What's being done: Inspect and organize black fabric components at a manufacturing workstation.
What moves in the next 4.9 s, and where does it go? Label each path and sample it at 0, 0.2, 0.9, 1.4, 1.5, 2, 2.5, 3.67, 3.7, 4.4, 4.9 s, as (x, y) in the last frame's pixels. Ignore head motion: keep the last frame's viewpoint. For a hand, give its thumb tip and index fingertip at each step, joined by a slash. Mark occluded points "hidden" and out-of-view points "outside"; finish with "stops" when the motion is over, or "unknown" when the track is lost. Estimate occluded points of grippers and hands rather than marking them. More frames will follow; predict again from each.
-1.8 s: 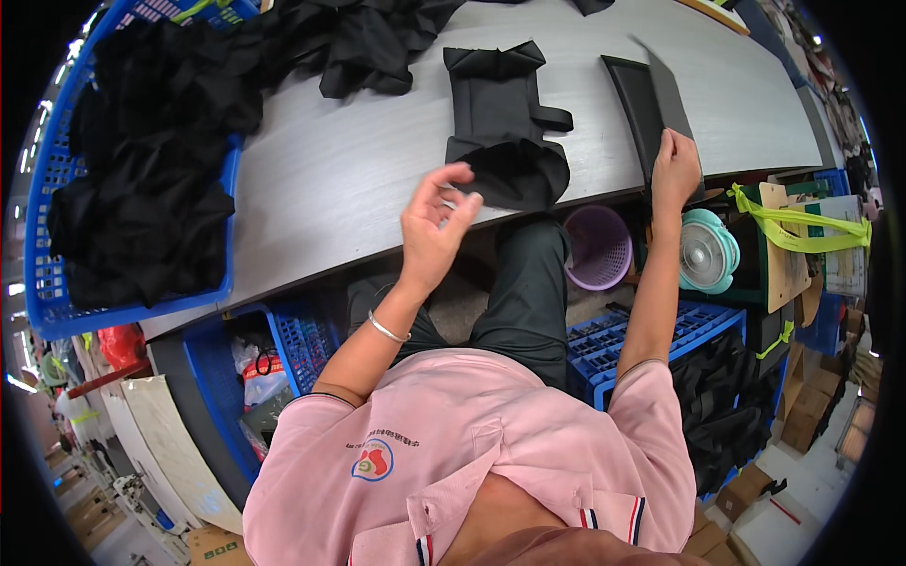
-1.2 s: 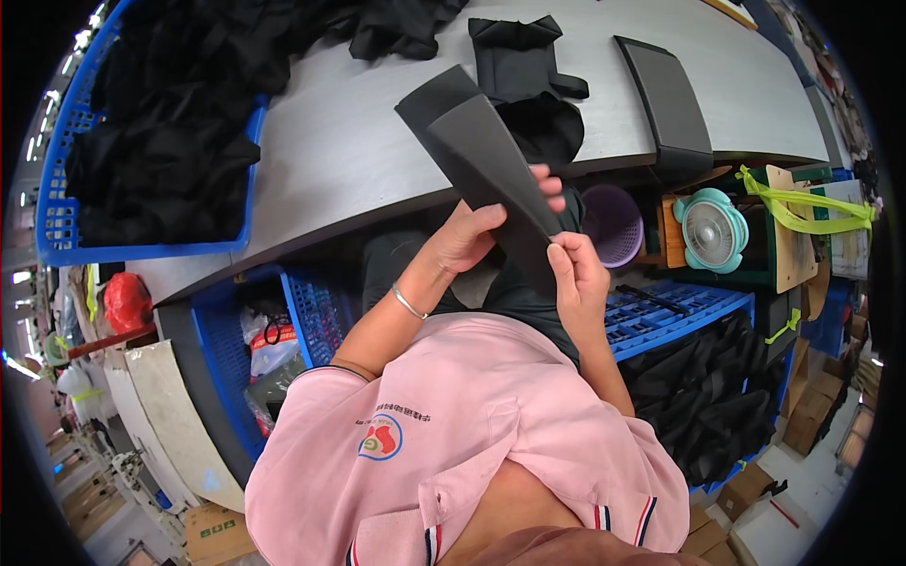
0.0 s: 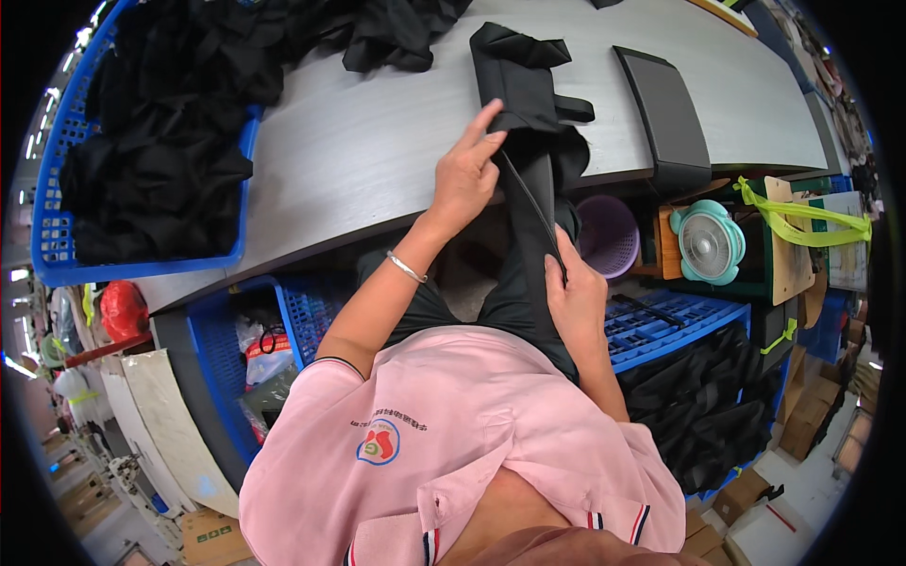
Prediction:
black fabric sleeve with strap loop: (527, 99) (534, 112) (566, 144) (565, 149) (566, 151) (562, 141) (567, 140) (524, 223) (526, 225) (581, 329) (692, 390)
dark gray stiffener sheet: (535, 219) (539, 224) (555, 243) (550, 245) (548, 245) hidden hidden (525, 200) (531, 204) (642, 334) hidden
left hand: (485, 159)/(503, 133) (527, 213)/(555, 202) (516, 223)/(530, 169) (528, 232)/(546, 187) (525, 233)/(544, 189) (493, 223)/(500, 177) (504, 217)/(516, 200) (494, 209)/(505, 204) (499, 213)/(511, 206) (592, 317)/(603, 308) (596, 343)/(594, 328)
right hand: (552, 258)/(557, 226) (538, 216)/(541, 207) (582, 180)/(570, 163) (578, 191)/(566, 174) (576, 191)/(565, 174) (551, 189)/(556, 171) (505, 200)/(508, 192) (509, 295)/(510, 284) (538, 298)/(540, 288) (629, 345)/(636, 326) (671, 396)/(698, 403)

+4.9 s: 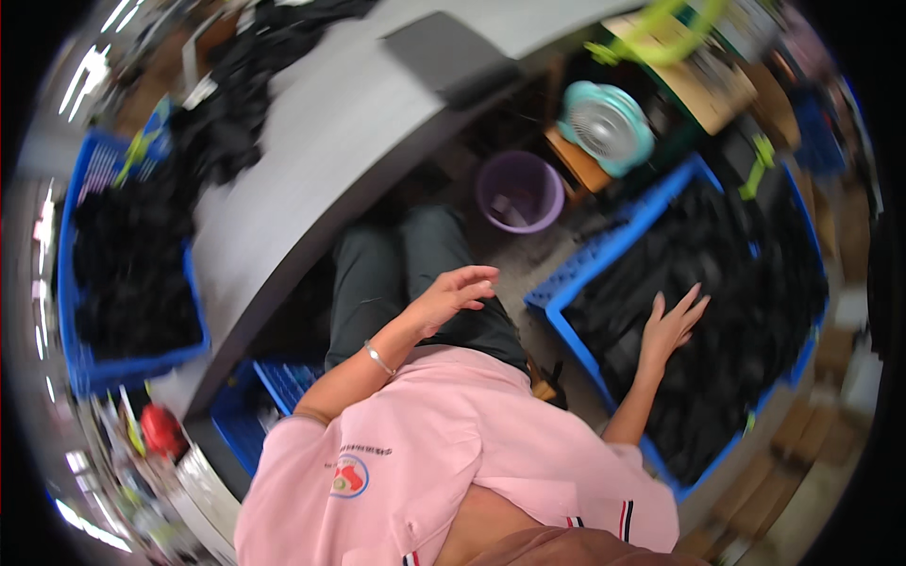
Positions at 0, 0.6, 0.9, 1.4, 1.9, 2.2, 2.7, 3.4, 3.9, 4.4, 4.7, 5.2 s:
black fabric sleeve with strap loop: (226, 141) (226, 141) (219, 148) (251, 190) (269, 192) (296, 217) (350, 225) (333, 254) (349, 301) (348, 308) (358, 275) (353, 280)
left hand: (490, 282)/(497, 271) (248, 177)/(233, 156) (224, 164)/(221, 159) (277, 243)/(253, 240) (301, 211)/(296, 209) (364, 265)/(363, 255) (317, 217)/(329, 216) (320, 212)/(332, 207) (352, 295)/(370, 291) (360, 315)/(374, 305) (337, 249)/(356, 243) (349, 264)/(365, 253)
right hand: (660, 296)/(694, 285) (669, 302)/(689, 284) (619, 240)/(632, 211) (388, 235)/(369, 209) (323, 228)/(308, 215) (335, 222)/(338, 221) (344, 215)/(339, 213) (359, 220)/(357, 211) (342, 254)/(342, 251) (347, 256)/(349, 259) (369, 217)/(374, 220) (382, 211)/(388, 214)

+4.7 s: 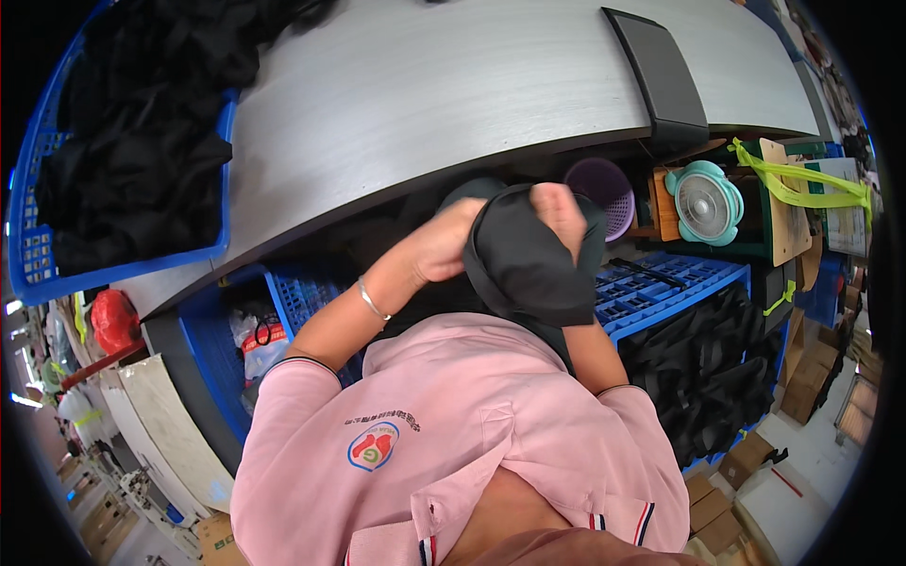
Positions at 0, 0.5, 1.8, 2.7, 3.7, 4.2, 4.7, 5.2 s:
black fabric sleeve with strap loop: (527, 262) (511, 261) (418, 226) (458, 247) (377, 141) (428, 120) (482, 98) (502, 86)
left hand: (503, 215)/(520, 215) (506, 237)/(518, 228) (456, 144)/(432, 106) (461, 248)/(483, 210) (354, 155)/(382, 141) (421, 140)/(444, 141) (421, 124)/(427, 107) (463, 114)/(480, 105)
right hand: (538, 191)/(533, 193) (550, 191)/(548, 194) (516, 242)/(515, 239) (570, 195)/(557, 190) (596, 200)/(605, 205) (443, 195)/(445, 170) (542, 130)/(519, 118) (533, 122)/(536, 118)

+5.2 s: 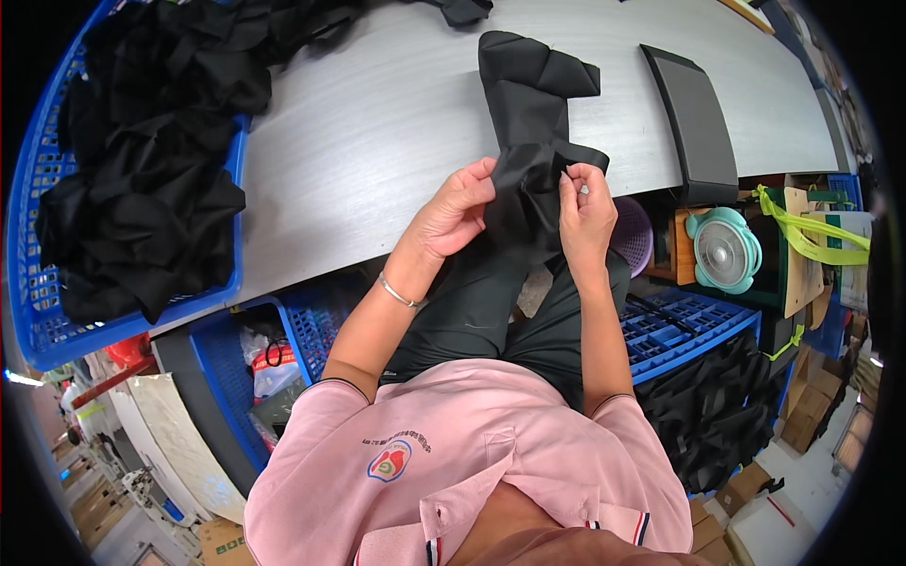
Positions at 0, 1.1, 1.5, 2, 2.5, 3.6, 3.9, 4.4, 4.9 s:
black fabric sleeve with strap loop: (535, 141) (522, 136) (521, 118) (521, 118) (521, 118) (548, 125) (566, 156) (605, 208) (612, 222)
dark gray stiffener sheet: (695, 122) (695, 122) (695, 122) (709, 139) (562, 309) hidden hidden (573, 322) (577, 326)
left hand: (493, 175)/(510, 160) (455, 181)/(422, 136) (472, 169)/(428, 128) (529, 256)/(528, 218) (557, 304)/(587, 276) (554, 246)/(581, 237) (534, 293)/(566, 257) (539, 278)/(557, 222) (544, 309)/(592, 277)
right hand: (563, 178)/(566, 173) (550, 195)/(575, 160) (661, 151)/(689, 141) (675, 195)/(681, 201) (578, 357)/(571, 358) (552, 243)/(556, 220) (571, 237)/(570, 213) (616, 251)/(605, 224) (620, 255)/(610, 230)

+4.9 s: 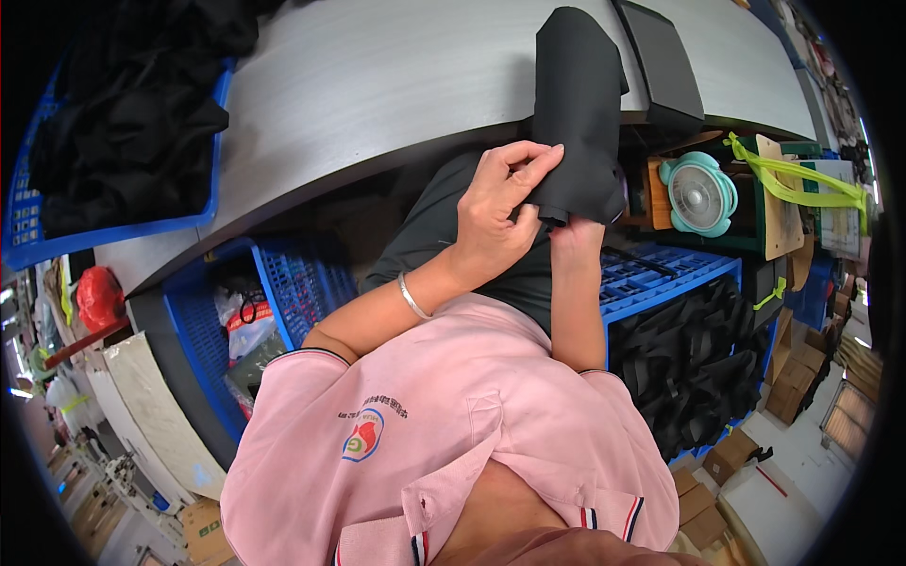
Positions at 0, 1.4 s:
black fabric sleeve with strap loop: (578, 120) (537, 100)
left hand: (517, 199)/(561, 152) (458, 171)/(461, 137)
right hand: (590, 154)/(578, 137) (511, 158)/(516, 136)

